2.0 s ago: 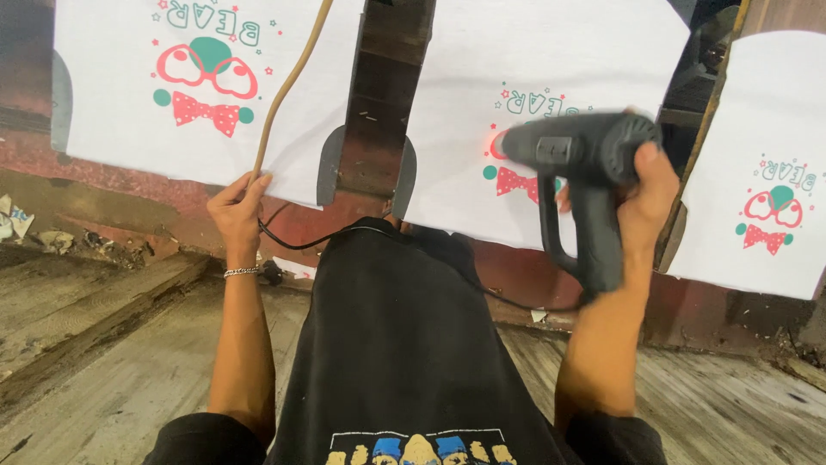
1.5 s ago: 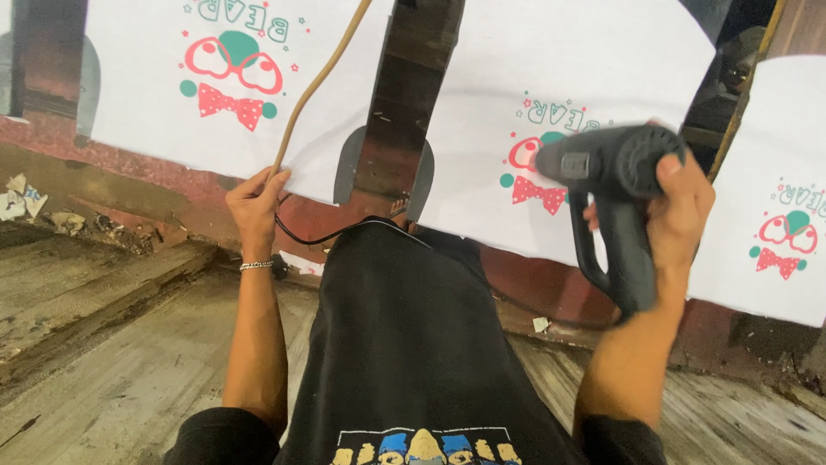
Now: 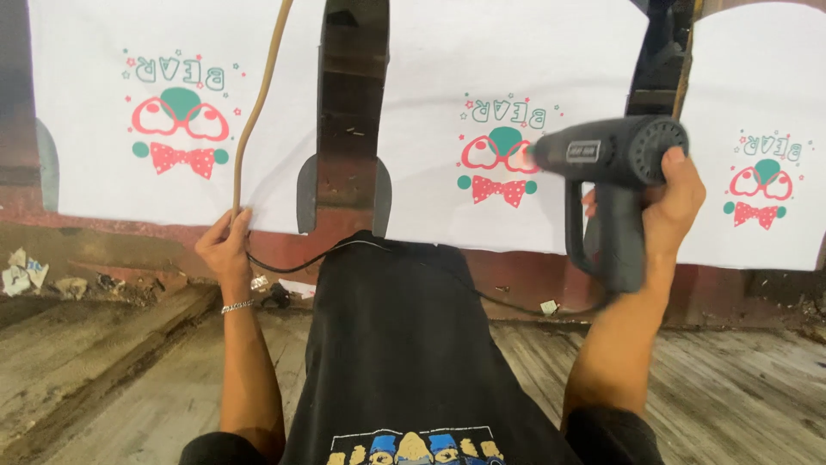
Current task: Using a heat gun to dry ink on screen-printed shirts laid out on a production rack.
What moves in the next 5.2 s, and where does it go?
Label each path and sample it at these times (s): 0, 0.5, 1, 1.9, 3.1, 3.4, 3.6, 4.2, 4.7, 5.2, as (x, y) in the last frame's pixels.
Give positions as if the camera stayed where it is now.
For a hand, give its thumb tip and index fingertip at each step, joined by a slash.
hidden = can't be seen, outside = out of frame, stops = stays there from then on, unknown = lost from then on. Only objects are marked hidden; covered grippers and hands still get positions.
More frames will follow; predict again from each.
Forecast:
black heat gun: (614, 171) (654, 172) (650, 148) (626, 115) (672, 126) (648, 121) (602, 100) (160, 149) (96, 141) (70, 187)
tan and black power cable: (244, 136) (240, 134) (245, 98) (248, 128) (252, 139) (248, 151) (162, 154) outside outside outside
left hand: (248, 208)/(245, 203) (249, 206)/(238, 203) (242, 202)/(236, 201) (252, 207)/(240, 204) (252, 210)/(246, 204) (225, 230)/(214, 224) (136, 247)/(132, 241) outside outside outside
right hand: (671, 151)/(647, 145) (709, 137)/(687, 135) (707, 111)/(659, 121) (656, 99)/(630, 84) (723, 99)/(671, 109) (735, 126)/(683, 73) (674, 137)/(612, 72) (136, 109)/(170, 69) (60, 106)/(131, 82) (38, 140)/(101, 115)

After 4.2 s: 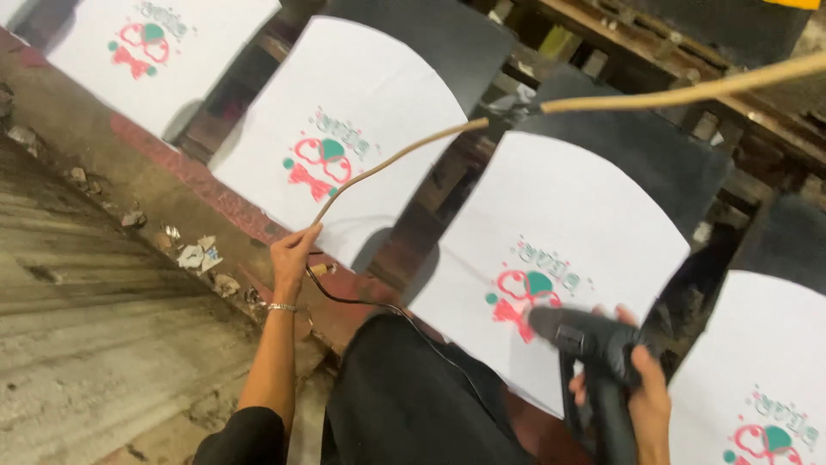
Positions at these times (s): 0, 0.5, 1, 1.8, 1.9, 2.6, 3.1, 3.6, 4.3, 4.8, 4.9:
black heat gun: (599, 358) (556, 328) (531, 352) (568, 355) (561, 377) (582, 367) (572, 387) (563, 303) (546, 272) (559, 311) (567, 314)
right hand: (636, 348)/(620, 306) (590, 322)/(588, 299) (564, 333)/(560, 310) (598, 349)/(599, 324) (599, 362)/(593, 333) (622, 364)/(616, 339) (621, 376)/(613, 349) (594, 297)/(590, 282) (578, 256)/(559, 243) (598, 284)/(577, 274) (607, 291)/(584, 283)

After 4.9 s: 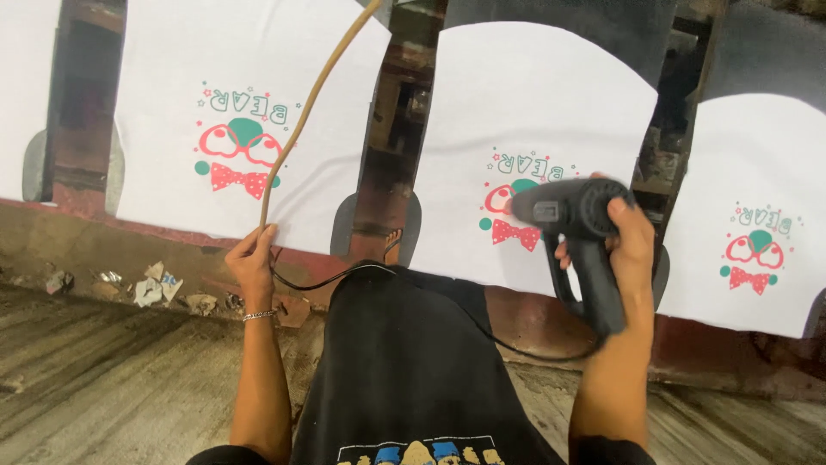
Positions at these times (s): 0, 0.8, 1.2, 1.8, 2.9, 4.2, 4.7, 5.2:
black heat gun: (581, 227) (625, 226) (644, 204) (658, 211) (621, 184) (511, 195) (173, 210) (175, 204)
tan and black power cable: (277, 163) (271, 153) (276, 150) (274, 153) (276, 152) (244, 153) (76, 136) outside
left hand: (275, 224)/(269, 221) (268, 226)/(261, 224) (271, 226)/(264, 223) (271, 225)/(270, 227) (274, 225)/(267, 224) (213, 230)/(212, 227) (20, 208)/(11, 224) (1, 182)/(12, 195)
right hand: (618, 191)/(587, 188) (664, 218)/(640, 209) (688, 188)/(652, 192) (708, 185)/(666, 189) (670, 157)/(637, 146) (559, 170)/(526, 142) (175, 196)/(187, 158) (173, 175)/(197, 154)

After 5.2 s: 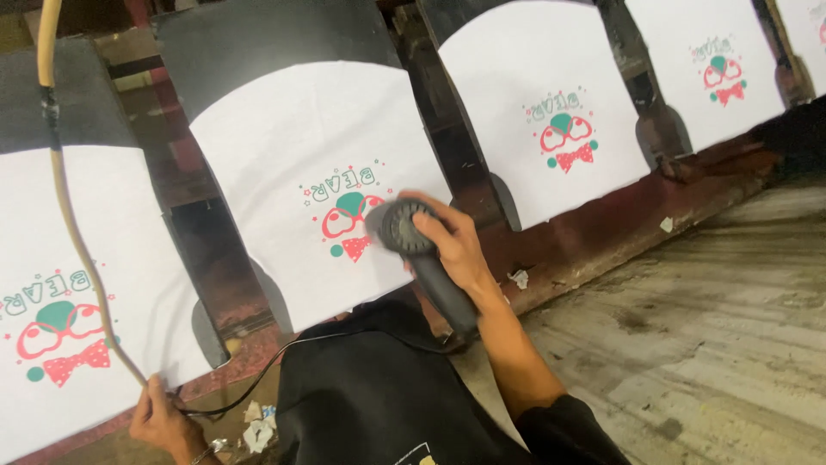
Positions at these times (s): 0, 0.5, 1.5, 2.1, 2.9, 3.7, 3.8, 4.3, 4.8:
black heat gun: (413, 243) (402, 265) (389, 274) (390, 278) (433, 236) (396, 233) (384, 213) (370, 236) (343, 230)
tan and black power cable: (97, 284) (112, 279) (147, 299) (150, 303) (149, 296) (147, 299) stops
left hand: (153, 376)/(168, 381) (157, 375)/(176, 394) (174, 371)/(171, 371) stops
right hand: (413, 215)/(397, 201) (396, 235)/(379, 223) (396, 238)/(379, 223) (410, 239)/(396, 222) (436, 211)/(433, 198) (395, 200)/(387, 194) (393, 205)/(383, 198) (366, 203)/(355, 190) (350, 194)/(335, 186)

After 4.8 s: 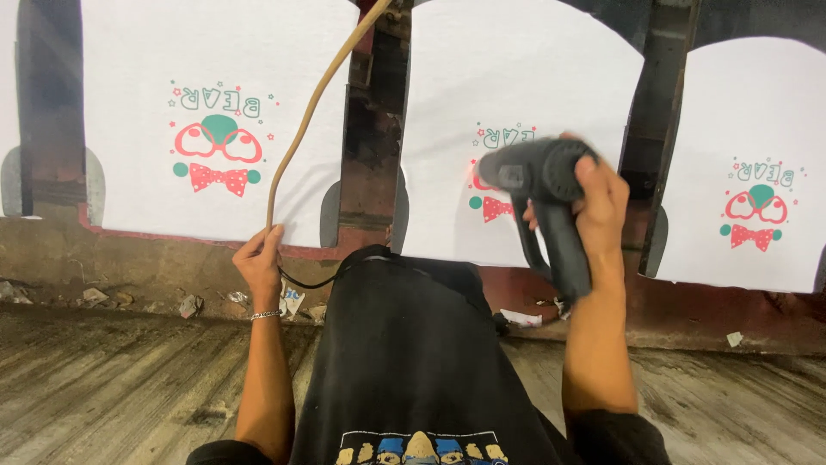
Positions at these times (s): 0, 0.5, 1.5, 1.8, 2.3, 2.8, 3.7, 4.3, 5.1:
black heat gun: (545, 190) (600, 207) (636, 190) (650, 151) (625, 132) (553, 131) (192, 184) (78, 193) (188, 199)
tan and black power cable: (288, 156) (288, 155) (282, 156) (280, 156) (274, 159) (275, 163) (80, 136) (4, 136) (1, 132)
left hand: (280, 226)/(275, 224) (279, 227)/(278, 225) (278, 227)/(278, 224) (278, 227)/(280, 227) (277, 224)/(279, 227) (279, 221)/(274, 224) (48, 207)/(39, 207) outside outside
right hand: (586, 160)/(560, 142) (628, 178)/(605, 176) (687, 165)/(658, 164) (700, 119)/(671, 140) (667, 101)/(640, 91) (577, 89)/(544, 77) (188, 145)/(192, 122) (49, 142)/(97, 117) (174, 167)/(219, 151)

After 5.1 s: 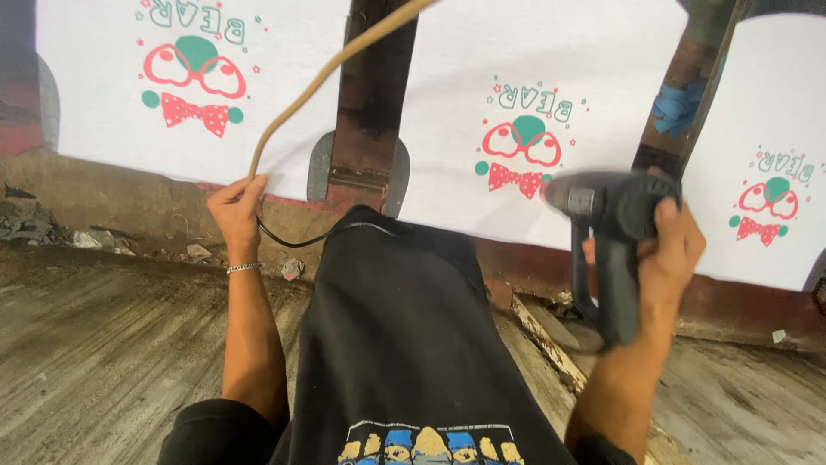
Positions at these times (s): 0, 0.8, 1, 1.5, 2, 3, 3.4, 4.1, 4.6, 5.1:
black heat gun: (612, 226) (548, 181) (563, 189) (556, 153) (617, 161) (655, 153) (648, 103) (640, 93) (586, 97) (479, 140)
tan and black power cable: (287, 112) (289, 119) (296, 121) (296, 118) (292, 117) (274, 115) (275, 111) (273, 111) (282, 114) (233, 115)
left hand: (265, 177)/(266, 188) (266, 177)/(261, 177) (267, 177)/(266, 175) (270, 177)/(267, 177) (265, 176)/(266, 176) (261, 177)/(262, 177) (261, 175)/(258, 172) (263, 174)/(260, 172) (264, 178)/(263, 177) (188, 177)/(184, 175)
right hand: (659, 205)/(642, 181) (599, 145)/(586, 121) (598, 153)/(581, 132) (610, 113)/(593, 129) (677, 136)/(657, 153) (723, 126)/(700, 137) (710, 68)/(685, 88) (710, 53)/(670, 68) (635, 50)/(616, 79) (531, 96)/(499, 68)

